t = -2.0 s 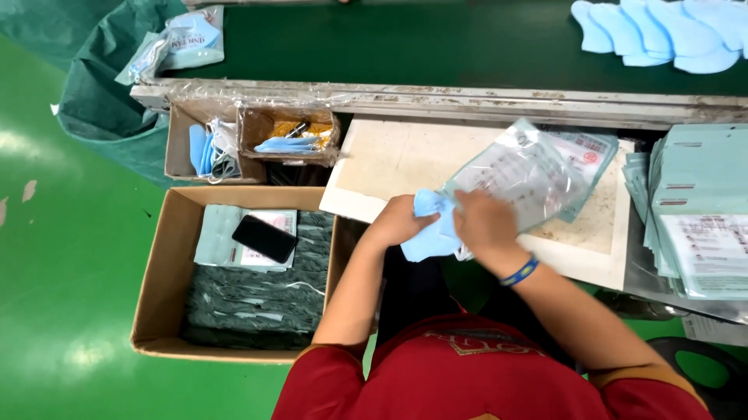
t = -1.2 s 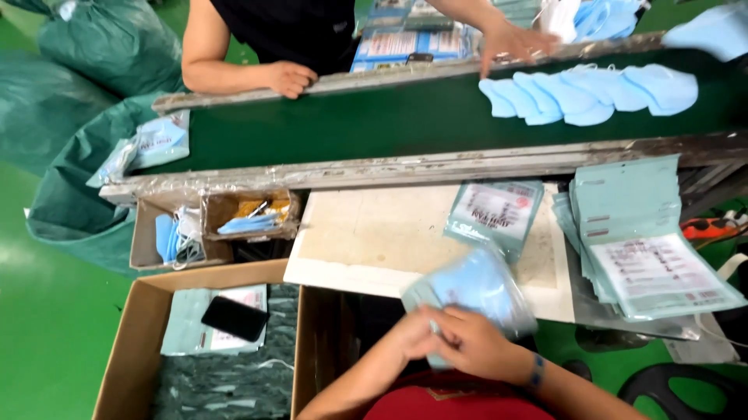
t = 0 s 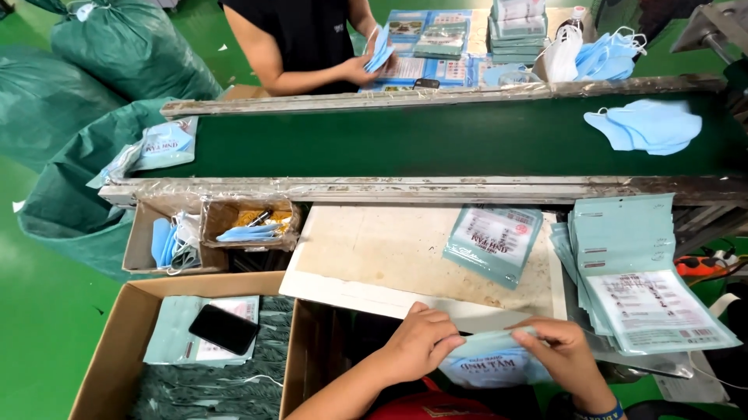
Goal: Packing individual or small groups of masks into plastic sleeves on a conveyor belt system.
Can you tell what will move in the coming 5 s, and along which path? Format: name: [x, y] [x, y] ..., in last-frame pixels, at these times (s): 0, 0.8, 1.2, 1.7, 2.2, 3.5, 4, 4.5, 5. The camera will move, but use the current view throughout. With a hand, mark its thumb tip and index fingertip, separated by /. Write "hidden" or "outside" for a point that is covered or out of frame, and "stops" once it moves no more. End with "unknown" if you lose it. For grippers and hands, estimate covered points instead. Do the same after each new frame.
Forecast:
stack of blue masks: [491, 365] [480, 363] [491, 368] [498, 353] [303, 130] stops
printed plastic sleeve: [491, 358] [482, 357] [493, 361] [501, 348] [302, 132] stops
stack of blue masks: [645, 126] [645, 126] [645, 126] [645, 126] [645, 126] [489, 131] [482, 127] [492, 160] [433, 272]
left hand: [460, 343]/[452, 343] [468, 356]/[459, 351] [470, 361]/[452, 355] [452, 331]/[445, 339] [376, 243]/[369, 231] [380, 265]/[374, 255] [447, 136]/[423, 138] [480, 191]/[471, 163] [429, 300]/[426, 259]
right hand: [519, 335]/[515, 335] [493, 352]/[492, 346] [512, 346]/[513, 345] [566, 309]/[557, 310] [516, 286]/[517, 283] [483, 155]/[508, 151] [494, 151]/[512, 147] [503, 184]/[499, 174] [438, 302]/[441, 279]

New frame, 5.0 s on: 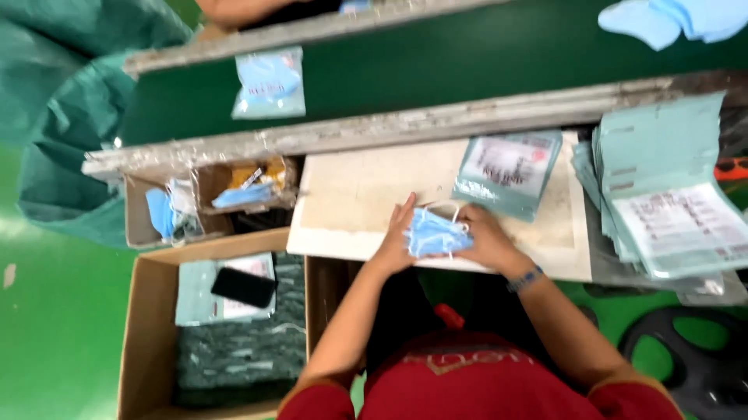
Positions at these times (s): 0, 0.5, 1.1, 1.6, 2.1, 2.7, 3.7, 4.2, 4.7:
stack of blue masks: [438, 232] [452, 245] [433, 256] [498, 265] [502, 273] [466, 245] [496, 294] [494, 308] [511, 304]
printed plastic sleeve: [507, 171] [507, 171] [507, 171] [507, 171] [519, 172] [515, 229] [494, 288] [493, 300] [510, 296]
left hand: [439, 253]/[432, 210] [440, 242]/[445, 225] [425, 256]/[421, 234] [482, 260]/[492, 228] [487, 265]/[493, 242] [448, 235]/[451, 223] [478, 293]/[472, 278] [477, 281]/[473, 272] [475, 285]/[458, 280]
right hand: [449, 252]/[451, 227] [468, 258]/[471, 231] [463, 245]/[458, 216] [498, 218]/[500, 216] [504, 201]/[502, 187] [488, 216]/[481, 204] [487, 294]/[479, 275] [495, 276]/[495, 273] [533, 264]/[532, 263]

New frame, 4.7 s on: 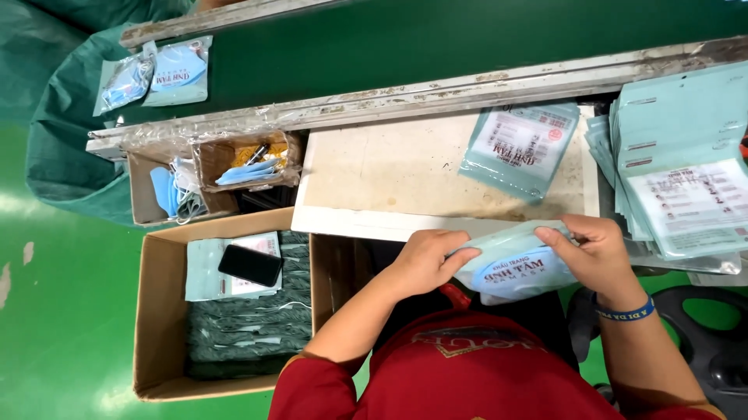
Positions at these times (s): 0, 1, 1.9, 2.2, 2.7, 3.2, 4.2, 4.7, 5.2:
stack of blue masks: [517, 268] [210, 83] stops
printed plastic sleeve: [517, 261] [210, 86] stops
stack of blue masks: hidden hidden outside outside outside outside outside [492, 9] [475, 78]
left hand: [480, 256]/[463, 252] [344, 133]/[318, 118] [392, 200]/[383, 189] [390, 202]/[381, 192] [389, 203]/[382, 192] [385, 202]/[379, 190] [405, 175]/[399, 161] [465, 31]/[438, 41] [451, 100]/[448, 67]
right hand: [542, 237]/[541, 236] [554, 191]/[564, 181] [532, 209]/[553, 186] [528, 209]/[551, 185] [527, 206]/[549, 184] [526, 199]/[548, 176] [498, 51]/[518, 37] [504, 67]/[511, 47] [544, 65]/[509, 59]

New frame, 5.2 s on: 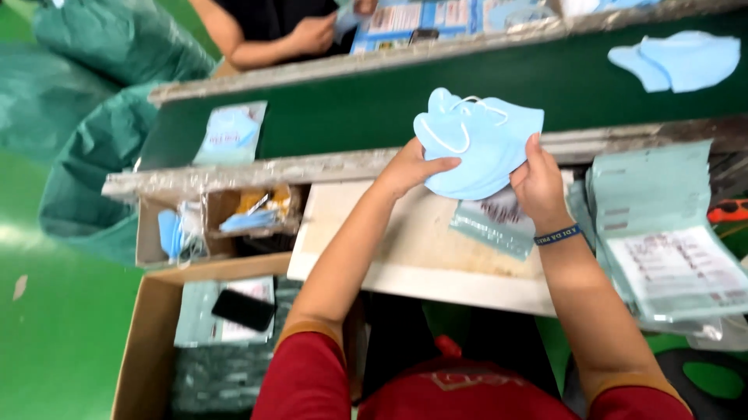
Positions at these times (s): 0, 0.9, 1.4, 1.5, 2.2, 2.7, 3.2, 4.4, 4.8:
stack of blue masks: [477, 146] [464, 230] [408, 266] [395, 279] [406, 252] [398, 256] [399, 255] [375, 246] [372, 250]
single blue mask: hidden hidden hidden hidden hidden [247, 194] [270, 184] [369, 209] [385, 216]
left hand: [455, 158]/[452, 130] [446, 210]/[447, 171] [431, 243]/[429, 210] [430, 259]/[431, 225] [279, 192]/[280, 191] [235, 197]/[234, 193] [251, 193]/[261, 186] [345, 205]/[356, 200] [359, 208]/[367, 202]
right hand: [537, 133]/[506, 127] [520, 195]/[491, 180] [480, 271]/[467, 222] [457, 279]/[451, 234] [456, 247]/[457, 232] [450, 248]/[449, 228] [452, 244]/[450, 223] [419, 238]/[414, 220] [420, 236]/[412, 218]

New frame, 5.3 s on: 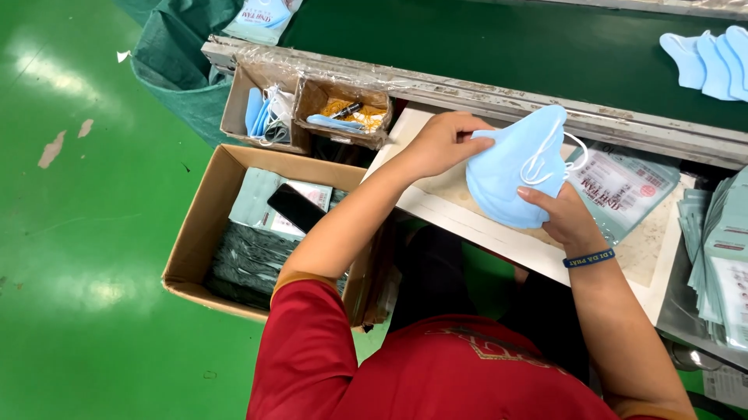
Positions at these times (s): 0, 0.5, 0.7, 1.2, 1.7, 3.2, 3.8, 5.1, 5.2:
stack of blue masks: [520, 183] [529, 176] [533, 176] [512, 181] [510, 182] [433, 280] [539, 270] [517, 222] [521, 218]
printed plastic sleeve: [623, 190] [623, 190] [623, 190] [623, 190] [623, 190] [623, 190] [616, 182] [653, 223] [644, 229]
single blue mask: [518, 157] [486, 101] [395, 60] [330, 118] stops
left hand: [489, 145]/[495, 134] [454, 104]/[452, 97] [376, 72]/[376, 71] [485, 168]/[490, 120] [494, 201]/[511, 158] [485, 249]/[499, 221] [536, 267]/[551, 246] [523, 216]/[524, 208] [527, 222]/[528, 213]
right hand: [523, 191]/[519, 165] [534, 191]/[529, 162] [538, 191]/[532, 165] [515, 200]/[512, 179] [505, 212]/[507, 191] [552, 223]/[548, 218] [564, 222]/[568, 222] [551, 218]/[565, 196] [535, 226]/[555, 200]

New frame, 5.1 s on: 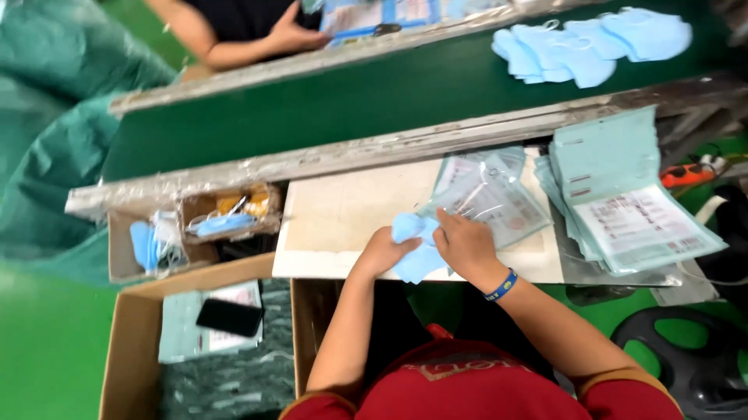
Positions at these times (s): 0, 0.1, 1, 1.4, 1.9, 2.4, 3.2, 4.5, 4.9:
stack of blue masks: [416, 246] [418, 240] [473, 300] [489, 298] [489, 294] [497, 283] [340, 113] [189, 156] [189, 156]
printed plastic sleeve: [493, 208] [490, 215] [467, 297] [478, 291] [482, 287] [492, 281] [325, 110] [192, 154] [192, 154]
blue mask with loose strap: hidden hidden hidden hidden hidden hidden hidden [159, 209] [191, 207]
left hand: [417, 239]/[417, 232] [423, 242]/[422, 234] [466, 317]/[464, 309] [460, 288]/[451, 257] [466, 280]/[457, 274] [465, 277]/[459, 265] [283, 148]/[283, 141] [132, 255]/[143, 235] [167, 250]/[178, 230]
right hand: [436, 231]/[438, 210] [429, 244]/[431, 216] [473, 304]/[460, 284] [495, 256]/[494, 249] [501, 255]/[496, 249] [520, 237]/[518, 232] [462, 200]/[456, 195] [464, 241]/[462, 241] [462, 250]/[459, 248]

